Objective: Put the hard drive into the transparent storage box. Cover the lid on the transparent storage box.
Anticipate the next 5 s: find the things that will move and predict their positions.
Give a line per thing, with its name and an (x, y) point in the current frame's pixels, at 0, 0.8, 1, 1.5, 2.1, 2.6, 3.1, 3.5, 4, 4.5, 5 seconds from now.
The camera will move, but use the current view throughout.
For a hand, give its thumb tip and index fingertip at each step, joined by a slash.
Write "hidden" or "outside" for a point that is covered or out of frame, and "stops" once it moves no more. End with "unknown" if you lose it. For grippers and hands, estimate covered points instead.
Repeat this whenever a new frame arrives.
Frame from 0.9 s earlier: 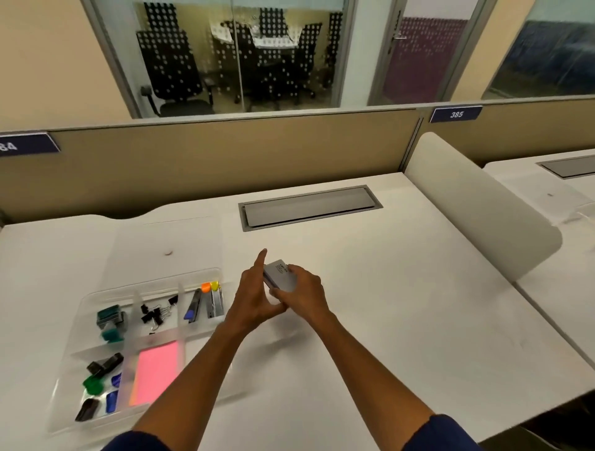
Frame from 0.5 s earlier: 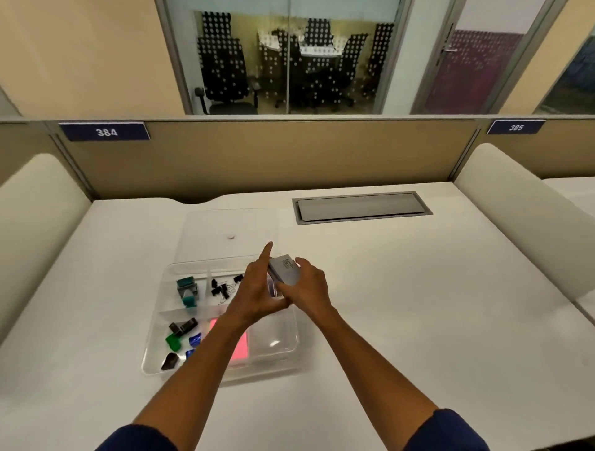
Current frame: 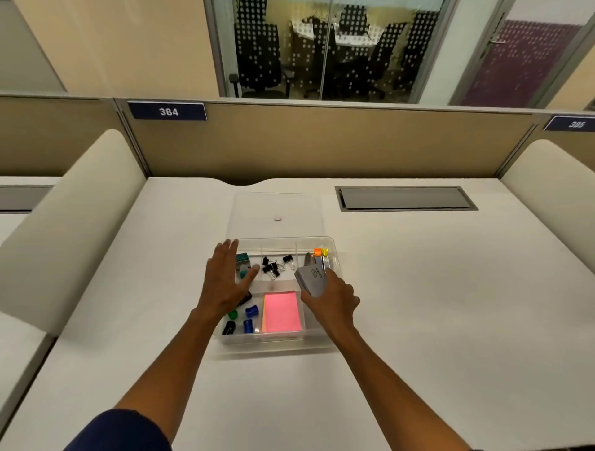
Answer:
gray hard drive: (311, 281) (314, 300) (315, 309) stops
transparent plastic box lid: (277, 218) (277, 218) (277, 218) (277, 218) (277, 219) (279, 205) (283, 221) (280, 281) (280, 286) (282, 288) (282, 290)
left hand: (256, 267)/(234, 239) (236, 263)/(220, 245) (238, 258)/(226, 244) (232, 225)/(224, 226) (233, 228)/(224, 214) (226, 223)/(221, 206) (221, 225)/(223, 221) (215, 268)/(216, 260) (215, 258)/(210, 251) (224, 233)/(228, 240) (226, 233)/(226, 241)
right hand: (303, 291)/(323, 276) (303, 298)/(326, 280) (315, 281)/(332, 270) (331, 226)/(334, 224) (324, 232)/(323, 231) (329, 223)/(328, 212) (337, 229)/(336, 224) (343, 265)/(338, 251) (345, 266)/(342, 257) (330, 237)/(327, 243) (329, 236)/(328, 244)

